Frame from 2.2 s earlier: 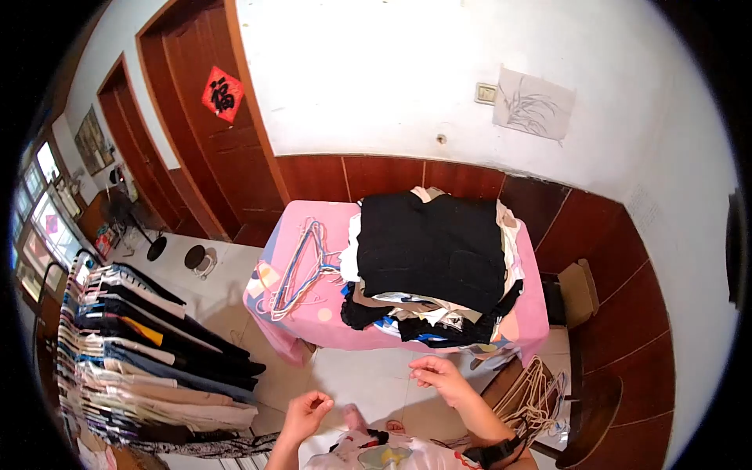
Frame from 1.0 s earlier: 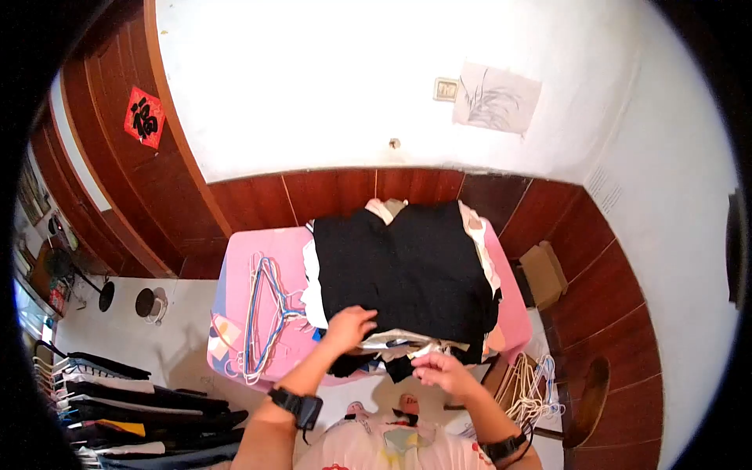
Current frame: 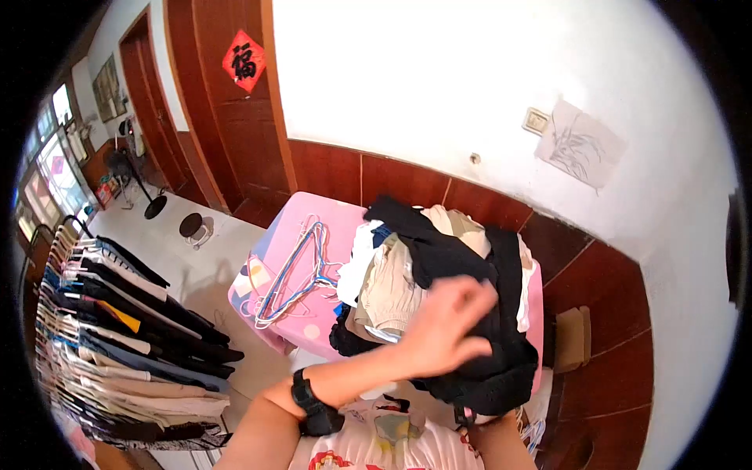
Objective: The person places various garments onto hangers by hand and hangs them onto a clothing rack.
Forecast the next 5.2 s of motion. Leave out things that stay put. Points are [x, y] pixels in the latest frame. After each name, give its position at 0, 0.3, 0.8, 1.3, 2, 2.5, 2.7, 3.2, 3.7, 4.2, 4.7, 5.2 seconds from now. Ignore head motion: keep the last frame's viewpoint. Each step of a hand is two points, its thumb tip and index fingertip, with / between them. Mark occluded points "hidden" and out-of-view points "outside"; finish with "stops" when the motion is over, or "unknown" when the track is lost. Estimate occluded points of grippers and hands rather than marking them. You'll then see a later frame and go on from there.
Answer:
black pants: [484, 329] [465, 308] [465, 326] [446, 332] [456, 341] [465, 310] [467, 318] [426, 315] [426, 331] [458, 317] [480, 348] [479, 350]
left hand: [480, 318]/[468, 269] [479, 327]/[465, 325] [456, 328]/[442, 294] [410, 291]/[402, 284] [430, 312]/[412, 307] [431, 387]/[434, 363] [427, 376]/[445, 344] [366, 280]/[372, 271] [356, 298]/[344, 269] [415, 346]/[429, 323] [464, 361]/[472, 304] [446, 449]/[440, 441]

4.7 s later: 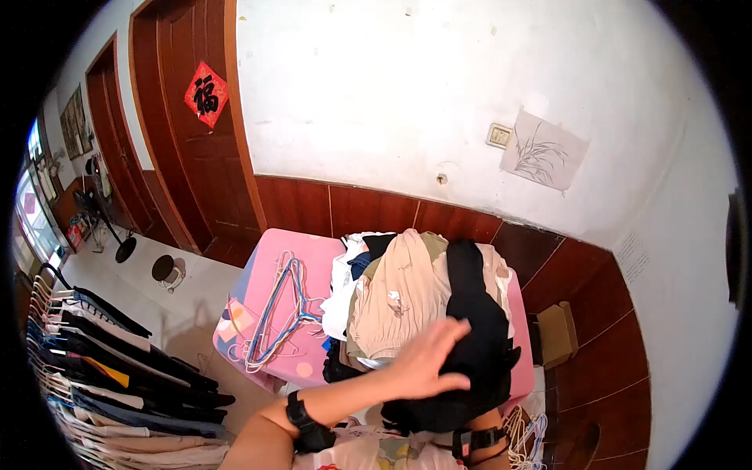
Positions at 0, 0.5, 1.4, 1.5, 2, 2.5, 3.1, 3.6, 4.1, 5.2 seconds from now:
black pants: [472, 358] [476, 360] [460, 380] [454, 377] [455, 359] [438, 340] [383, 369] [305, 377] [302, 416] [394, 430]
left hand: [467, 377]/[465, 325] [467, 459]/[459, 453] [461, 342]/[447, 325] [454, 341]/[436, 330] [452, 386]/[438, 371] [431, 389]/[449, 362] [278, 324]/[283, 317] [351, 376]/[350, 360] [327, 394]/[321, 375] [367, 431]/[375, 427]
right hand: [454, 370]/[452, 359] [469, 373]/[461, 364] [460, 338]/[437, 335] [455, 323]/[430, 320] [456, 277]/[422, 273] [436, 283]/[413, 288] [472, 338]/[474, 340] [348, 387]/[343, 364] [314, 406]/[312, 373] [404, 417]/[403, 379]

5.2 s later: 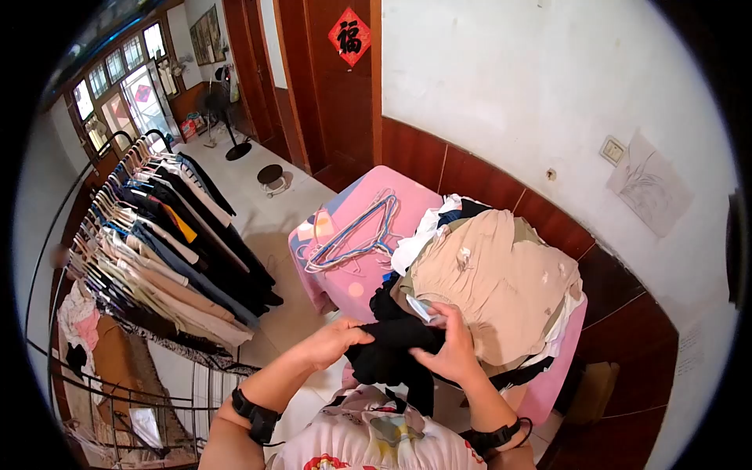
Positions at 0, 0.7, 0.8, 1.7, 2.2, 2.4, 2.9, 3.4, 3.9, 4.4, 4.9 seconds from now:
black pants: [394, 350] [370, 354] [359, 358] [278, 300] [224, 304] [271, 327] [248, 330] [252, 288] [260, 257] [226, 259] [200, 295]
blue hanger: [364, 235] [364, 235] [364, 235] [364, 235] [364, 235] [364, 235] [364, 235] [364, 235] [367, 231] [382, 211] [264, 254]
left hand: [370, 336]/[380, 338] [322, 410]/[325, 408] [307, 402]/[310, 399] [194, 263]/[196, 253] [213, 303]/[219, 274] [250, 344]/[261, 328] [231, 349]/[232, 351] [242, 301]/[243, 299] [245, 269]/[245, 262] [206, 244]/[209, 227] [189, 258]/[192, 237]
right hand: [411, 344]/[429, 304] [418, 314]/[418, 303] [411, 327]/[407, 319] [366, 272]/[378, 255] [309, 368]/[305, 348] [176, 346]/[159, 314] [251, 207]/[241, 208] [368, 248]/[367, 239] [380, 241]/[378, 239] [374, 215]/[375, 212] [294, 263]/[290, 263]

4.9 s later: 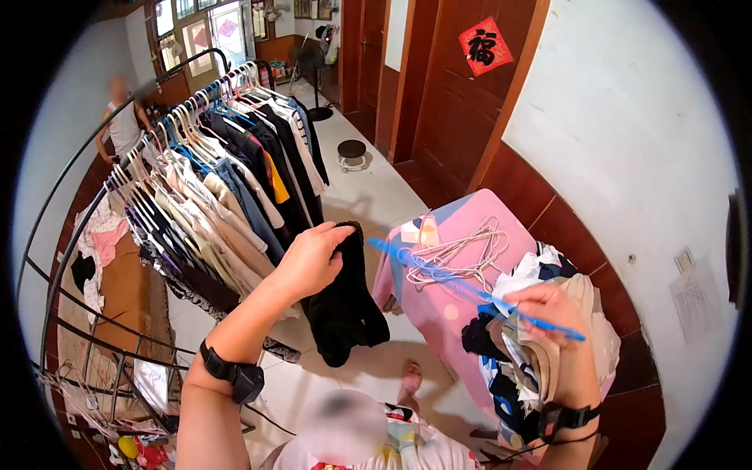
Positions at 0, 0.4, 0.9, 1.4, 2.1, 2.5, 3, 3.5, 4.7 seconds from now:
black pants: [343, 305] [344, 341] [401, 383] [463, 413] [441, 450] [442, 433] [479, 421] [522, 449] [506, 406]
blue hanger: [482, 294] [444, 358] [491, 374] [571, 346] [578, 400] [545, 409] [542, 401] [568, 427] [577, 327]
left hand: [335, 251]/[350, 226] [352, 281]/[379, 262] [427, 326]/[437, 318] [505, 333]/[514, 326] [520, 385]/[531, 378] [501, 375]/[535, 352] [530, 336]/[566, 332] [582, 419]/[619, 391] [534, 290]/[506, 272]
right hand: [513, 314]/[499, 308] [472, 366]/[457, 360] [544, 362]/[532, 346] [521, 431]/[532, 428] [600, 441]/[631, 429] [586, 433]/[575, 424] [573, 423]/[568, 418] [607, 430]/[600, 421] [560, 437]/[571, 438]

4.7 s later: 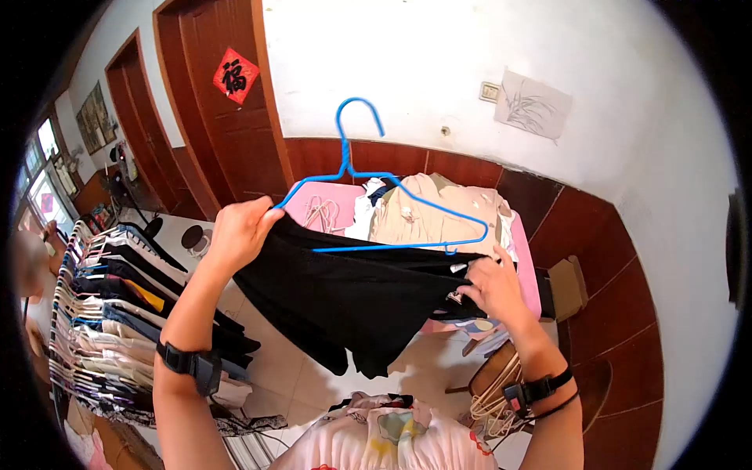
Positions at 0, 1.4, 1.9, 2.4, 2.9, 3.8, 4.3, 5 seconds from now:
black pants: [358, 300] [358, 334] [330, 369] [336, 336] [341, 310] [351, 280] [349, 292] [375, 376]
blue hanger: [370, 206] [324, 254] [307, 283] [304, 292] [317, 242] [346, 185] [348, 210] [371, 345]
left hand: [278, 213]/[256, 220] [339, 305]/[336, 292] [298, 350]/[307, 339] [252, 358]/[271, 348] [243, 313]/[232, 307] [214, 235]/[225, 248] [224, 251]/[226, 262] [297, 376]/[281, 367]
right hand: [462, 284]/[473, 277] [343, 323]/[337, 290] [338, 344]/[325, 315] [393, 260]/[394, 248] [426, 235]/[432, 234] [472, 172]/[472, 181] [455, 210]/[452, 204] [459, 357]/[441, 329]

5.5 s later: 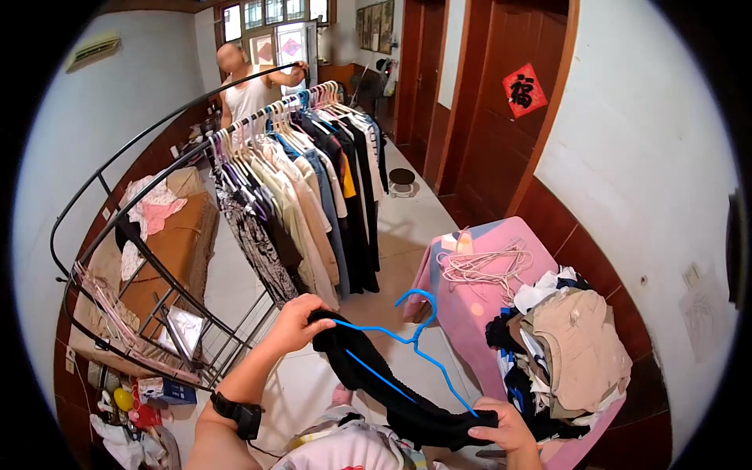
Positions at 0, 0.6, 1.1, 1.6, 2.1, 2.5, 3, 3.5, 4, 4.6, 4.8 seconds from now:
black pants: [388, 390] [309, 322] [235, 246] [245, 233] [252, 244] [252, 244] [252, 244] [252, 244] hidden hidden hidden
blue hanger: [405, 358] [256, 254] [206, 178] [227, 181] [226, 187] [226, 187] hidden hidden hidden hidden hidden
left hand: [332, 322]/[327, 311] [225, 254]/[208, 239] [224, 215]/[214, 192] [248, 208]/[243, 193] [247, 219]/[232, 196] [356, 286]/[364, 272] [480, 393]/[492, 387] [485, 353]/[494, 344] [485, 275]/[489, 250] stops
right hand: [467, 433]/[469, 421] [317, 310]/[316, 299] [227, 216]/[230, 211] [239, 206]/[244, 197] [288, 241]/[292, 229] [373, 340]/[376, 332] [499, 421]/[499, 416] [520, 395]/[519, 391] [541, 345]/[540, 345] [551, 349]/[549, 350] [552, 353]/[550, 353]

